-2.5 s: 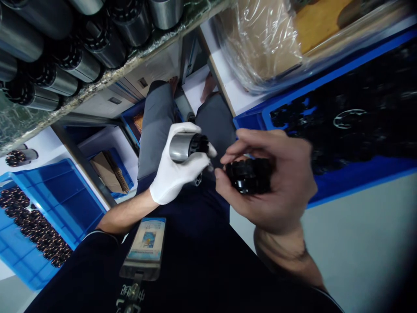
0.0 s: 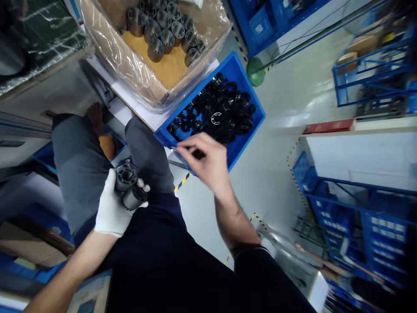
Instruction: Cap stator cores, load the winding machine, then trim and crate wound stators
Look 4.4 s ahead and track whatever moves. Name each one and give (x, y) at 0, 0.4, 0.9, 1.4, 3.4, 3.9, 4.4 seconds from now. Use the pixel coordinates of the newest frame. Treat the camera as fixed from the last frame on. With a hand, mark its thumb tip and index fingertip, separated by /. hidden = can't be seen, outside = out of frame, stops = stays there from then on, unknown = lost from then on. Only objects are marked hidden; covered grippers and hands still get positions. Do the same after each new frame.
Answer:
steel stator core: (125, 178) (121, 189) (115, 180) (98, 188) (83, 176) (87, 180) (87, 181)
steel stator core: (134, 198) (121, 213) (115, 205) (102, 217) (101, 205) (96, 208) (94, 209)
handful of black plastic caps: (197, 153) (182, 120) (184, 147) (123, 190) (119, 189) (111, 202) (108, 204)
left hand: (116, 167)/(133, 174) (110, 176)/(130, 177) (97, 169)/(123, 171) (77, 181)/(109, 170) (87, 170)/(97, 160) (48, 180)/(93, 160) (51, 173)/(94, 162)
right hand: (175, 149)/(174, 148) (177, 124)/(179, 120) (161, 156)/(188, 154) (105, 207)/(102, 181) (123, 196)/(113, 180) (112, 205)/(106, 190) (109, 211)/(108, 194)

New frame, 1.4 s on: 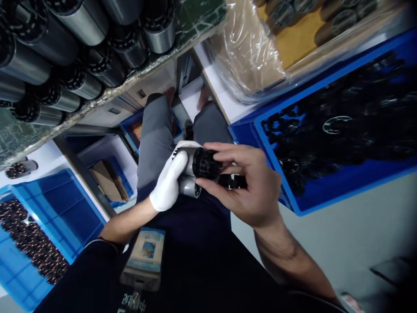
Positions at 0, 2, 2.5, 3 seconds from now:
steel stator core: (191, 162) (183, 147) (189, 151) (188, 152)
steel stator core: (189, 187) (190, 177) stops
handful of black plastic caps: (222, 172) (210, 169) (203, 178) (199, 179)
left hand: (182, 149)/(200, 149) (196, 143)/(191, 137) (169, 142)/(195, 136) (174, 136)/(193, 137)
right hand: (195, 180)/(208, 157) (206, 177)/(213, 159) (198, 181)/(206, 166) (195, 185)/(204, 170)

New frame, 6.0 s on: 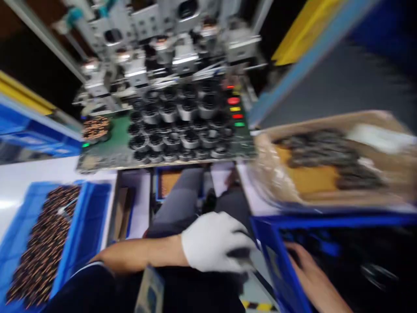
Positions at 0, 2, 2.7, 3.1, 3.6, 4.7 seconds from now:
steel stator core: hidden (209, 225) (221, 228) (222, 228) (220, 230) (221, 236)
steel stator core: hidden (199, 240) (215, 254) (217, 257) (220, 262) (211, 250)
handful of black plastic caps: hidden (339, 265) (260, 272) (253, 264) (263, 273) (260, 269)
left hand: (261, 279)/(256, 253) (207, 212)/(222, 217) (220, 221)/(233, 223) (245, 253)/(233, 220) (236, 251)/(232, 225) (219, 232)/(227, 226)

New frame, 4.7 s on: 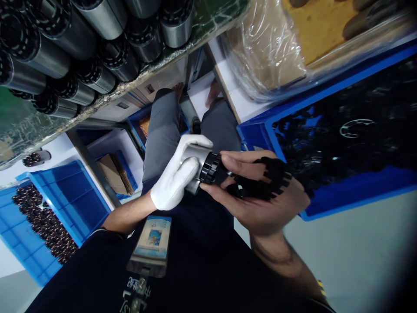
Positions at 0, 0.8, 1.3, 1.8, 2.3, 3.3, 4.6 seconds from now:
steel stator core: (202, 163) (178, 154) (187, 135) (180, 137) (174, 139) (195, 154) (182, 146)
steel stator core: (193, 185) (192, 172) (192, 164) (194, 172) (197, 180) (192, 177) (190, 170)
handful of black plastic caps: (257, 180) (262, 173) (240, 185) (227, 178) (231, 176) (233, 169) (222, 174)
left hand: (197, 161)/(208, 147) (227, 173)/(189, 137) (163, 119)/(195, 119) unknown
right hand: (203, 176)/(219, 156) (215, 182)/(232, 158) (200, 177)/(201, 171) (193, 176)/(193, 172) (195, 188)/(196, 161) (209, 177)/(219, 161) (216, 171)/(217, 159)

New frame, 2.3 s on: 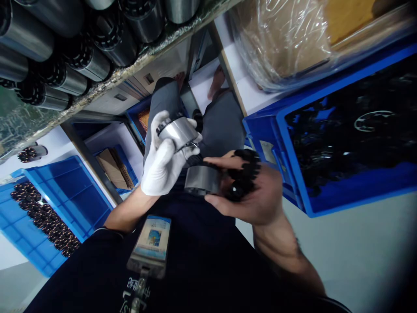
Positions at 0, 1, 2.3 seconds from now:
steel stator core: (177, 134) (200, 151) (186, 142)
steel stator core: (203, 179) (197, 175) (194, 168)
handful of black plastic caps: (241, 176) (244, 167) (231, 172)
left hand: (177, 139)/(178, 124) (186, 136)/(203, 136) (198, 135)/(194, 130)
right hand: (200, 187)/(202, 158) (216, 176)/(229, 159) (224, 169)/(226, 157)

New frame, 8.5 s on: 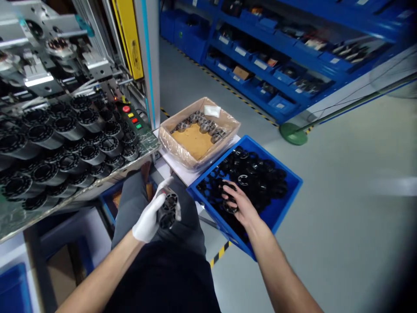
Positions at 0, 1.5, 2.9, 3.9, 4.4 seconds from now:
steel stator core: (170, 203) (142, 222) (144, 210) (151, 222) hidden
steel stator core: (166, 219) hidden (143, 235) (154, 248) hidden
handful of black plastic caps: (229, 197) (164, 228) (158, 235) (162, 223) (166, 218)
left hand: (166, 189)/(174, 184) (163, 231)/(149, 208) (133, 200)/(149, 199) (170, 232)/(156, 210) unknown
right hand: (220, 181)/(222, 181) (153, 241)/(153, 205) (143, 249)/(144, 224) (164, 208)/(169, 214) (156, 231)/(159, 216)

